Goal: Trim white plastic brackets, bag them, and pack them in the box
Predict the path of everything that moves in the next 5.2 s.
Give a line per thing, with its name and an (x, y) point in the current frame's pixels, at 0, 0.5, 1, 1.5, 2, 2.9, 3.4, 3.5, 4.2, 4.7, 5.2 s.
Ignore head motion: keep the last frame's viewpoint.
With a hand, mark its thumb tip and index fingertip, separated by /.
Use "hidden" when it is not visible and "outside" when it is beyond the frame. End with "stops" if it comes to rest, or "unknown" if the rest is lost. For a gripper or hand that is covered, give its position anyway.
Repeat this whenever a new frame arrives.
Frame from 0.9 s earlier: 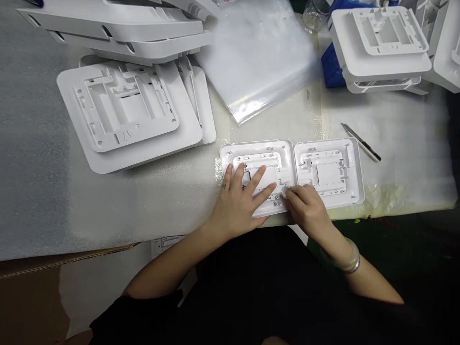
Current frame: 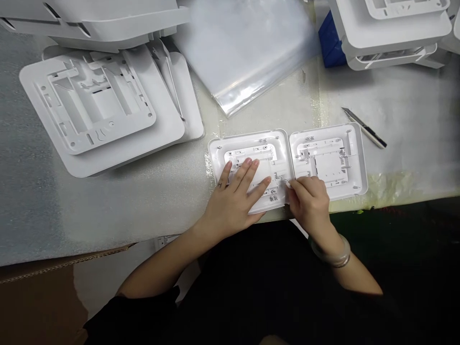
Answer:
small white wipe: (288, 185) (288, 189) (292, 196) (285, 201) (282, 203) (282, 200) (284, 199) (282, 198) (280, 202) (272, 205) (269, 207)
right hand: (295, 189)/(289, 190) (302, 193)/(295, 201) (293, 196)/(296, 204) (289, 202)/(293, 213) (285, 205)/(283, 205) (292, 195)/(293, 205) (286, 202)/(291, 204) (284, 200)/(290, 202) (288, 204)/(280, 204) (281, 206)/(274, 210) (278, 208)/(273, 215)

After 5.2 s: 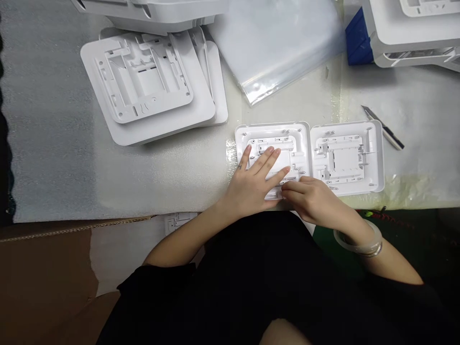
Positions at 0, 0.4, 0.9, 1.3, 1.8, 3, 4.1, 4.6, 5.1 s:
small white wipe: (282, 193) (344, 143) (303, 131) (304, 147) (316, 125) (263, 129) (248, 141) (248, 142) (240, 144)
left hand: (283, 197)/(289, 168) (288, 212)/(291, 164) (279, 201)/(291, 167) (279, 201)/(291, 168) (279, 201)/(290, 167) (278, 202)/(291, 171) (291, 201)/(287, 175) (291, 196)/(293, 172) (288, 195)/(288, 181)
right hand: (291, 194)/(285, 201) (342, 150)/(347, 138) (310, 133)/(303, 144) (310, 146)/(308, 155) (315, 135)/(313, 137) (271, 129)/(271, 143) (251, 143)/(252, 149) (250, 141)/(255, 149) (245, 146)/(245, 158)

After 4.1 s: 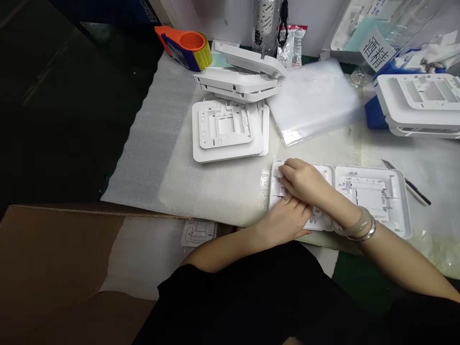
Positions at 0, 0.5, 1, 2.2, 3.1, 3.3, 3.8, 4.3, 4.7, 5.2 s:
small white wipe: (280, 172) (280, 173) (275, 174) (319, 193) (282, 222) (279, 220) (278, 222) (285, 221) (284, 222) (288, 221)
left hand: (312, 232)/(311, 207) (312, 228)/(316, 205) (310, 226)/(310, 213) (285, 171)/(286, 164) (312, 204)/(321, 176) (313, 204)/(323, 176) (310, 203)/(323, 177) (312, 203)/(321, 176) (308, 200)/(321, 176) (312, 202)/(321, 176)
right hand: (283, 174)/(283, 179) (283, 172)/(285, 179) (278, 176)/(276, 185) (323, 199)/(320, 188) (290, 225)/(280, 227) (283, 224)/(278, 228) (285, 224)/(275, 227) (293, 223)/(294, 233) (290, 221)/(289, 229) (299, 223)/(289, 221)

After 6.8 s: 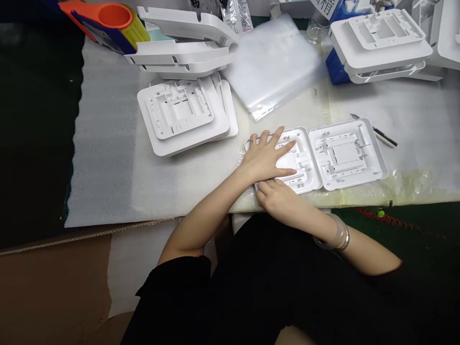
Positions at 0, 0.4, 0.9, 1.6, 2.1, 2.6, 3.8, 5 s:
small white wipe: (308, 170) (330, 159) (370, 161) (340, 173) (324, 180) (330, 174) (380, 158) (368, 168)
left hand: (293, 172)/(295, 142) (292, 160)/(291, 140) (324, 185)/(320, 153) (329, 184)/(332, 150) (327, 186)/(332, 149) (328, 186)/(331, 149) (326, 188)/(331, 150) (349, 188)/(354, 163)
right hand: (264, 194)/(262, 201) (316, 164)/(320, 155) (366, 171)/(372, 156) (335, 181)/(328, 190) (333, 176)/(328, 183) (339, 175)/(334, 181) (388, 168)/(379, 156) (376, 169)/(364, 171)

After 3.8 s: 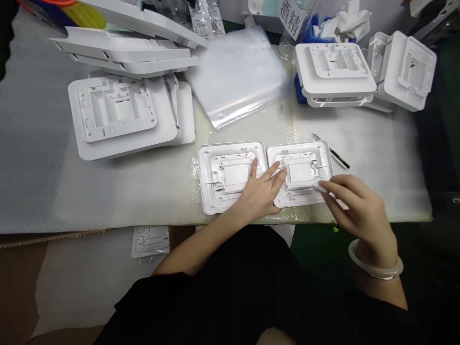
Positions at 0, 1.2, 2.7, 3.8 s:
left hand: (281, 207)/(287, 170) (302, 208)/(309, 184) stops
right hand: (326, 196)/(317, 185) (327, 192)/(318, 192) (317, 189)/(311, 187) (328, 189)/(319, 191)

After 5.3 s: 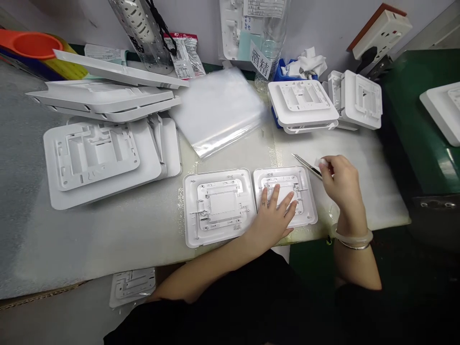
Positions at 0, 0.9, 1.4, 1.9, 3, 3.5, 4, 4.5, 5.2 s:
small white wipe: (321, 164) (282, 174) (280, 170) (278, 172) (282, 171) (271, 170) stops
right hand: (319, 165)/(315, 164) (284, 173)/(281, 177) (281, 171)/(279, 174) (283, 173)/(280, 176) (287, 172)/(279, 172) (281, 173)/(275, 176) (282, 171)/(270, 173) (283, 174)/(278, 178) (284, 171)/(270, 173)

